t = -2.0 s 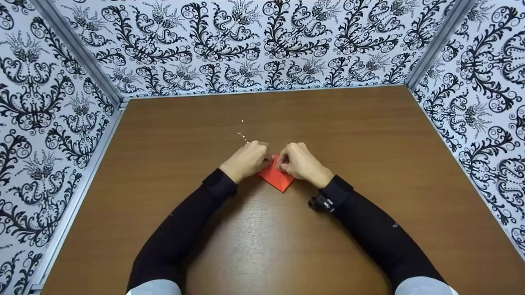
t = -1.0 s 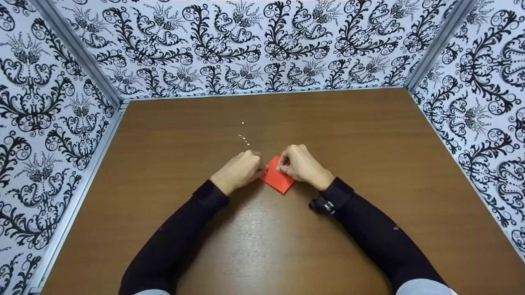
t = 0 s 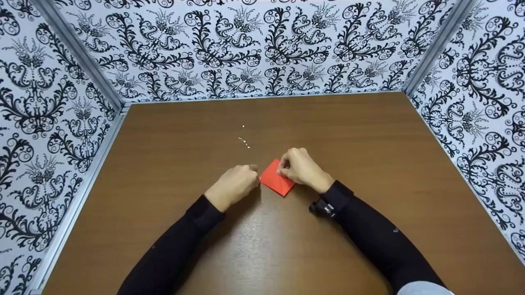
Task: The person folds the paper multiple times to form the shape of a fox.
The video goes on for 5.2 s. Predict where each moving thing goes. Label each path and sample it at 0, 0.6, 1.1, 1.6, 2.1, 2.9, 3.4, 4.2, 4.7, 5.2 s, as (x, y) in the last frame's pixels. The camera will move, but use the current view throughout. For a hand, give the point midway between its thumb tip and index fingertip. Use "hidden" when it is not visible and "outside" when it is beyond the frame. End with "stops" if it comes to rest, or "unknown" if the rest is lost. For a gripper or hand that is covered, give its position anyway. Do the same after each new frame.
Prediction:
left hand: (257, 185) (254, 188) (256, 189) (256, 187) (266, 186) (281, 199) stops
right hand: (281, 173) (280, 173) (280, 174) (280, 173) (281, 173) (280, 174) (280, 173) (283, 160) (276, 160) (276, 162)

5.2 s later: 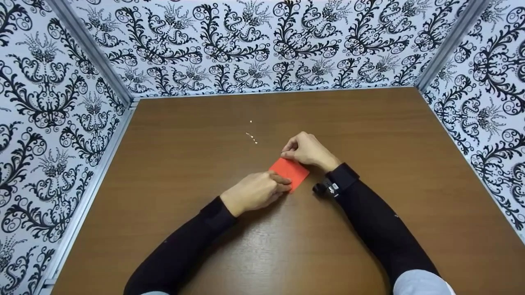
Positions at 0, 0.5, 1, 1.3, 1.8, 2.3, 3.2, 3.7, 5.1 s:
red folded origami paper: (290, 173) (290, 172) (290, 170) (290, 164) (291, 151) (290, 136) (283, 141) (283, 155) (285, 160)
left hand: (288, 194) (288, 193) (289, 194) (287, 189) (280, 174) (271, 162) (258, 153) (260, 156) (274, 171)
right hand: (284, 158) (285, 158) (286, 156) (290, 149) (293, 135) (295, 126) (291, 146) (289, 169) (297, 160)

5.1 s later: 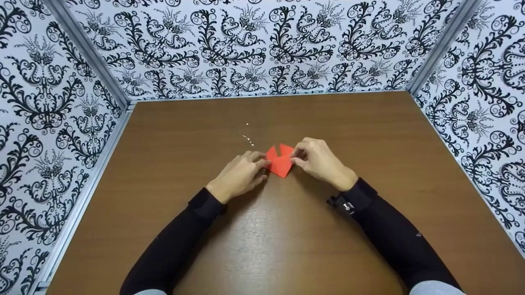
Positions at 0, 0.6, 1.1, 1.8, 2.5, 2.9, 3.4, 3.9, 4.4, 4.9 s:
left hand: (270, 172) (271, 179) (272, 181) (273, 180) (273, 180) (273, 180) (272, 180) (272, 180) (275, 177) (280, 175)
right hand: (293, 161) (293, 161) (287, 174) (288, 175) (299, 159) (301, 156) (295, 157) (288, 167) stops

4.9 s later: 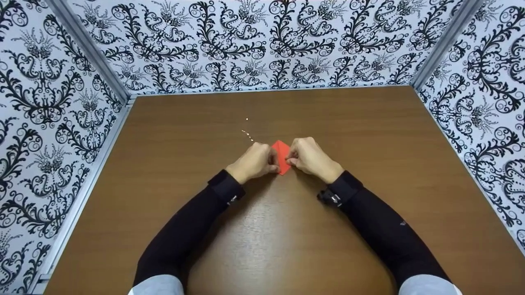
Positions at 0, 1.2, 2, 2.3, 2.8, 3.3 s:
left hand: (279, 171) (270, 164) (259, 157) (259, 157) (256, 150) (249, 145)

